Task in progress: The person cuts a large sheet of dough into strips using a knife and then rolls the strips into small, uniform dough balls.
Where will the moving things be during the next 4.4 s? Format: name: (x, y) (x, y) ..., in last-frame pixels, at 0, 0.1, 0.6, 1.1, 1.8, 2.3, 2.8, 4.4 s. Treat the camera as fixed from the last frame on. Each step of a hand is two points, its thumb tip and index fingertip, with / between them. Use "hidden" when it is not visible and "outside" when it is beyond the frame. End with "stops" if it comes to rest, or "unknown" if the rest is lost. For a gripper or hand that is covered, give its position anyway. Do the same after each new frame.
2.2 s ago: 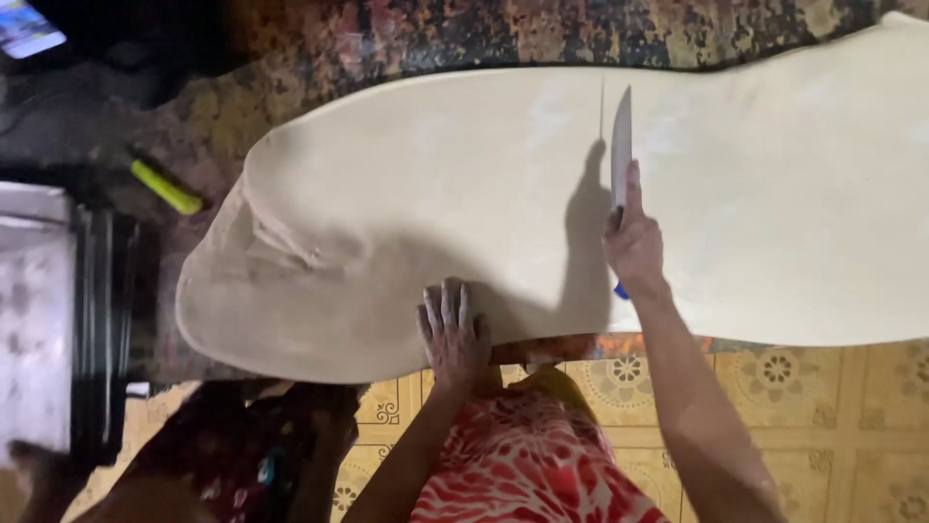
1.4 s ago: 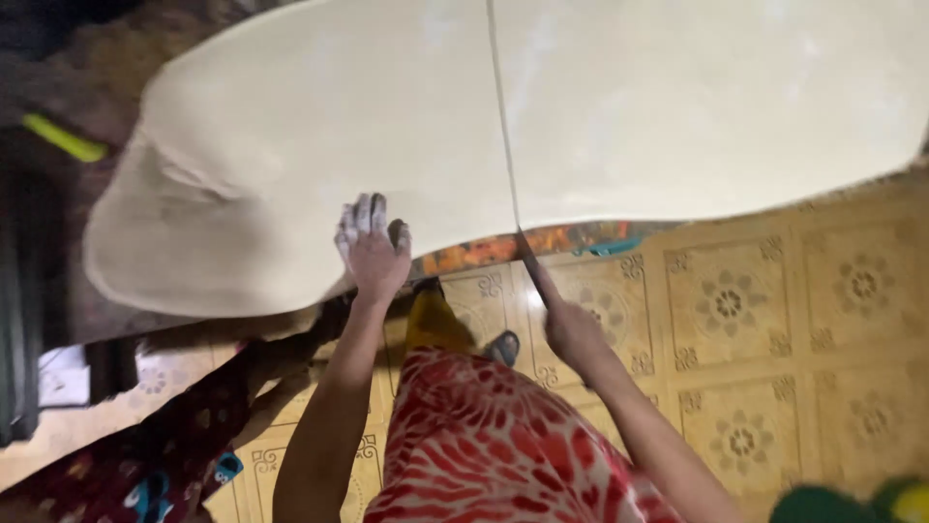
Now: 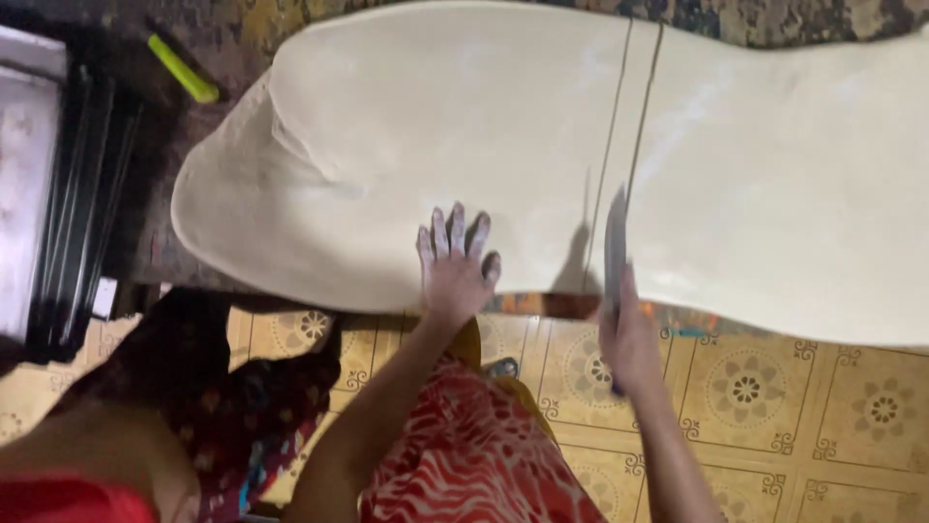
blue-handled knife: (615, 283) (615, 179) (580, 197) (579, 284) (550, 242) (561, 230) (534, 116) (507, 382)
left hand: (497, 260)/(484, 216) (495, 250)/(488, 205) (482, 256)/(474, 213) (464, 250)/(450, 211) (462, 248)/(453, 208) (466, 245)/(453, 205) (456, 243)/(441, 200) (407, 246)/(396, 208)
right hand: (592, 315)/(612, 257) (602, 209)/(618, 153) (575, 211)/(590, 165) (578, 321)/(586, 252) (537, 269)/(553, 214) (546, 261)/(563, 210) (528, 128)/(533, 68) (512, 401)/(506, 336)

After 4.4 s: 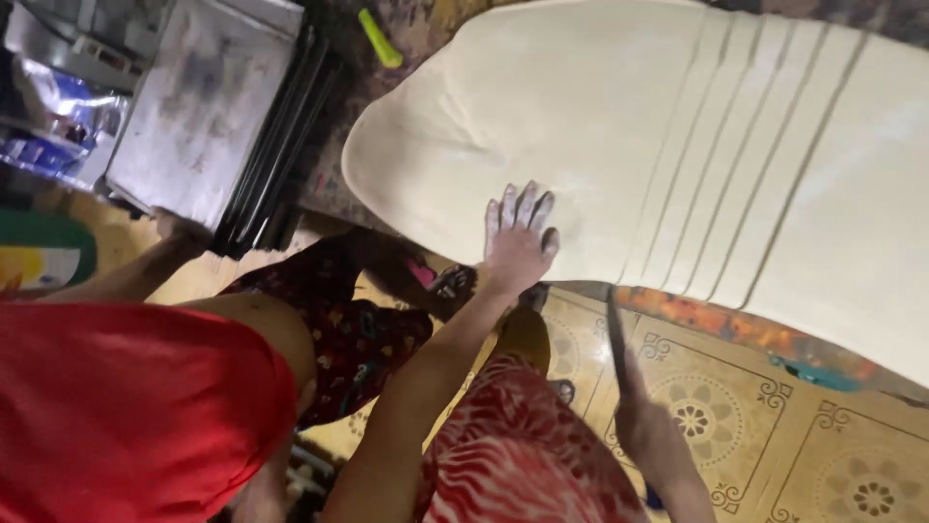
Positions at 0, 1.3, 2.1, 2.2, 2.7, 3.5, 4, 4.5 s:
blue-handled knife: (626, 381) (600, 355) (644, 26) (644, 48) (598, 365) (604, 50) (583, 360) (650, 274)
large dough sheet: (740, 163) (740, 163) (740, 163) (740, 163) (740, 163) (740, 163) (740, 163) (752, 179)
left hand: (554, 226)/(549, 189) (554, 224)/(550, 186) (539, 215)/(529, 177) (540, 213)/(529, 177) (544, 221)/(532, 182) (528, 213)/(529, 177) (535, 224)/(537, 192) (376, 174)/(336, 171)
right hand: (627, 402)/(634, 335) (600, 367)/(611, 316) (638, 51)/outside (632, 83)/(649, 37) (597, 389)/(594, 317) (595, 65)/(604, 13) (583, 401)/(584, 332) (640, 314)/(667, 275)

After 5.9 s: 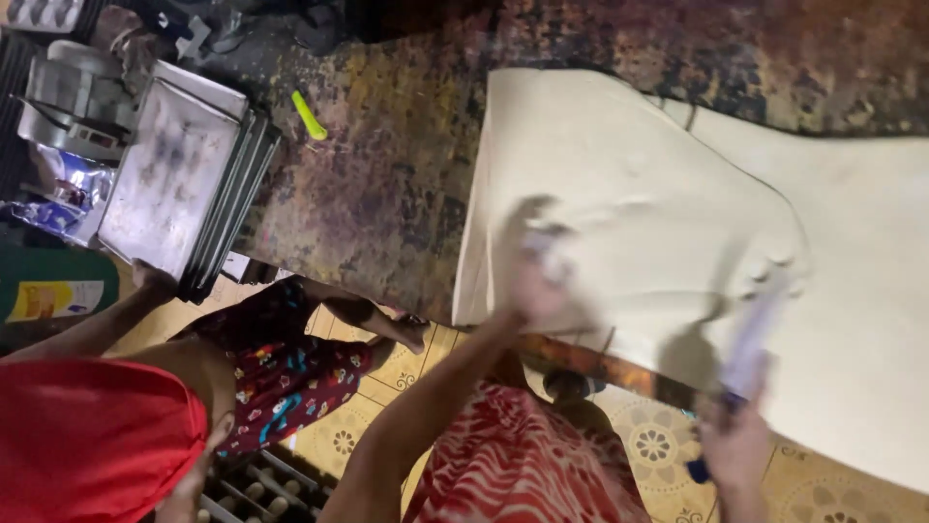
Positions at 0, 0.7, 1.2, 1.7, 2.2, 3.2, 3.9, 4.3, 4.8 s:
blue-handled knife: (742, 366) (483, 88) (504, 283) (532, 354) (519, 113) (547, 218) (557, 287) (585, 390) (568, 125)
large dough sheet: (726, 254) (706, 247) stops
left hand: (571, 271)/(557, 237) (476, 272)/(468, 237) (499, 320)/(493, 297) (484, 334)/(486, 323) (508, 325)/(515, 302) (541, 336)/(544, 320) (547, 326)/(546, 317) (549, 349)/(545, 330) (546, 331)/(568, 305)
right hand: (710, 409)/(758, 362) (479, 94)/(480, 56) (498, 296)/(507, 242) (524, 381)/(538, 330) (520, 128)/(513, 83) (539, 256)/(548, 204) (554, 293)/(558, 249) (574, 417)/(586, 364) (546, 127)/(555, 82)

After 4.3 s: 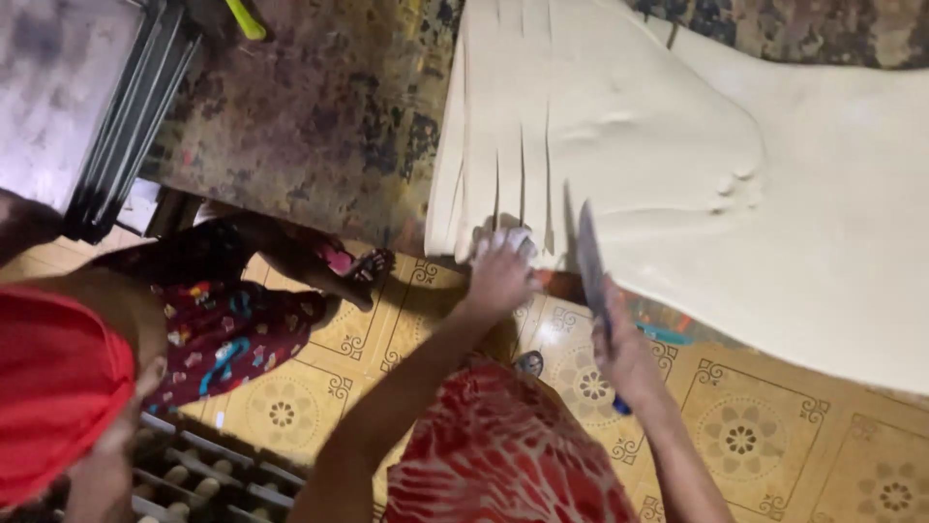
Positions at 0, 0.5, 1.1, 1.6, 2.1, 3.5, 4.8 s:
blue-handled knife: (598, 298) (575, 20) (593, 325) (611, 140) (601, 49) (638, 165) (671, 317)
left hand: (539, 273)/(533, 254) (535, 255)/(558, 228) (551, 248)/(554, 242) (575, 247)/(580, 224) (567, 250)/(581, 233) (605, 240)/(606, 218) (633, 237)/(632, 216)
right hand: (588, 326)/(596, 272) (550, 16)/outside (586, 319)/(586, 269) (601, 172)/(616, 116) (586, 42)/(588, 4) (625, 177)/(631, 123) (673, 341)/(671, 285)

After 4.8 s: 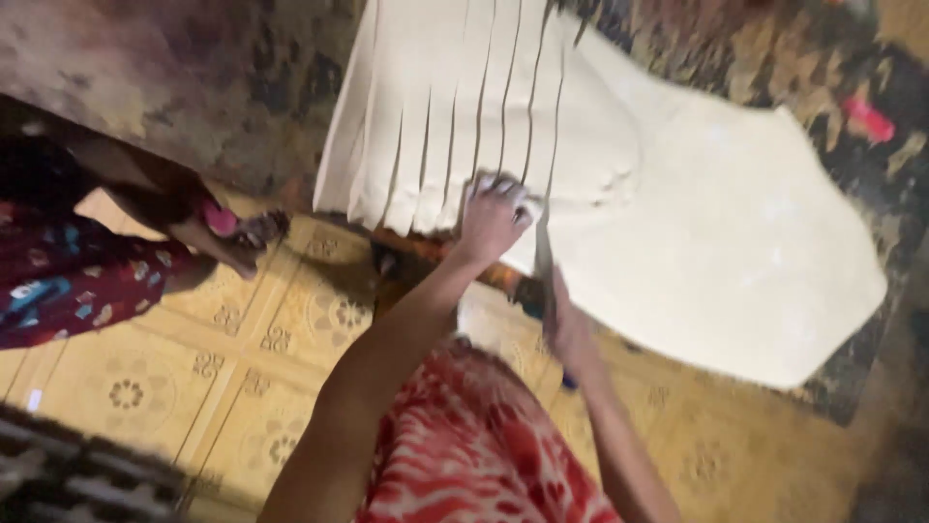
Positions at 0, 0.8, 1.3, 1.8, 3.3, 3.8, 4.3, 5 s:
blue-handled knife: (550, 293) (594, 208) (616, 215) (605, 248) (701, 246) (693, 234) hidden hidden
short dough strip: hidden hidden hidden hidden hidden (622, 205) (486, 155) (218, 58)
left hand: (527, 217)/(528, 197) (551, 221)/(556, 202) (567, 233)/(570, 213) (574, 228)/(577, 200) (518, 161)/(525, 141) (468, 113)/(481, 105) (516, 168)/(511, 119) (176, 105)/(143, 55)
right hand: (549, 315)/(554, 263) (584, 216)/(579, 189) (598, 237)/(619, 192) (595, 247)/(594, 210) (671, 279)/(690, 258) (621, 197)/(636, 203) (718, 159)/(717, 147) (200, 104)/(178, 60)

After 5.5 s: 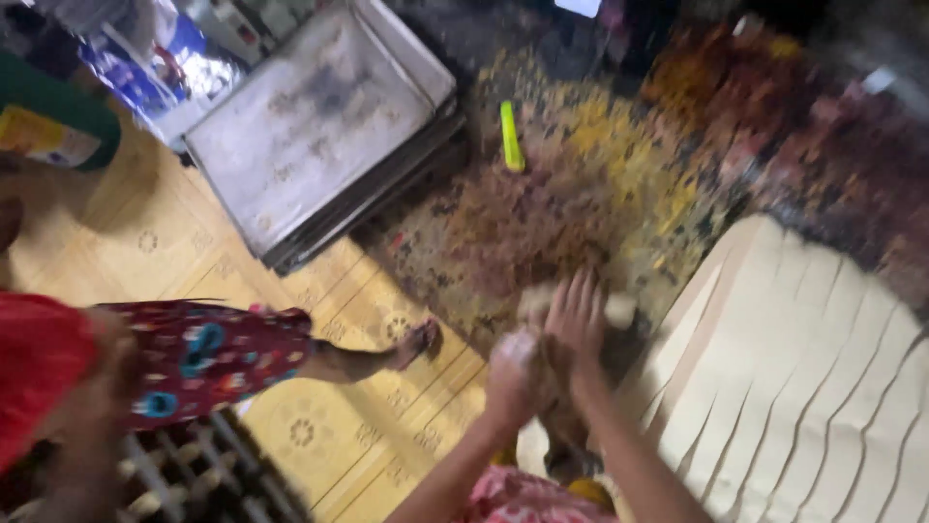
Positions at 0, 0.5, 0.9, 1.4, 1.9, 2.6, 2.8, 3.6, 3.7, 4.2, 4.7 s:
short dough strip: (578, 307) (576, 280) (572, 287) (567, 354) (650, 460) (612, 435) (619, 446) (633, 444) (644, 442) (651, 457) (637, 419)
small dough ball: hidden hidden hidden hidden hidden hidden hidden hidden hidden (590, 321) (602, 237)
left hand: (545, 366)/(545, 333) (610, 306)/(606, 251) (612, 287)/(592, 237) (535, 365)/(528, 341) (646, 471)/(653, 442) (626, 427)/(605, 441) (632, 437)/(609, 449) (633, 439)/(618, 434) (641, 424)/(623, 434) (631, 364)/(599, 329) (658, 414)/(632, 432)
right hand: (541, 310)/(570, 276) (577, 297)/(591, 254) (595, 297)/(605, 259) (592, 375)/(600, 352) (649, 488)/(656, 459) (612, 471)/(620, 448) (616, 475)/(623, 464) (638, 467)/(640, 422) (642, 467)/(638, 421) (641, 467)/(650, 453) (624, 449)/(633, 421)

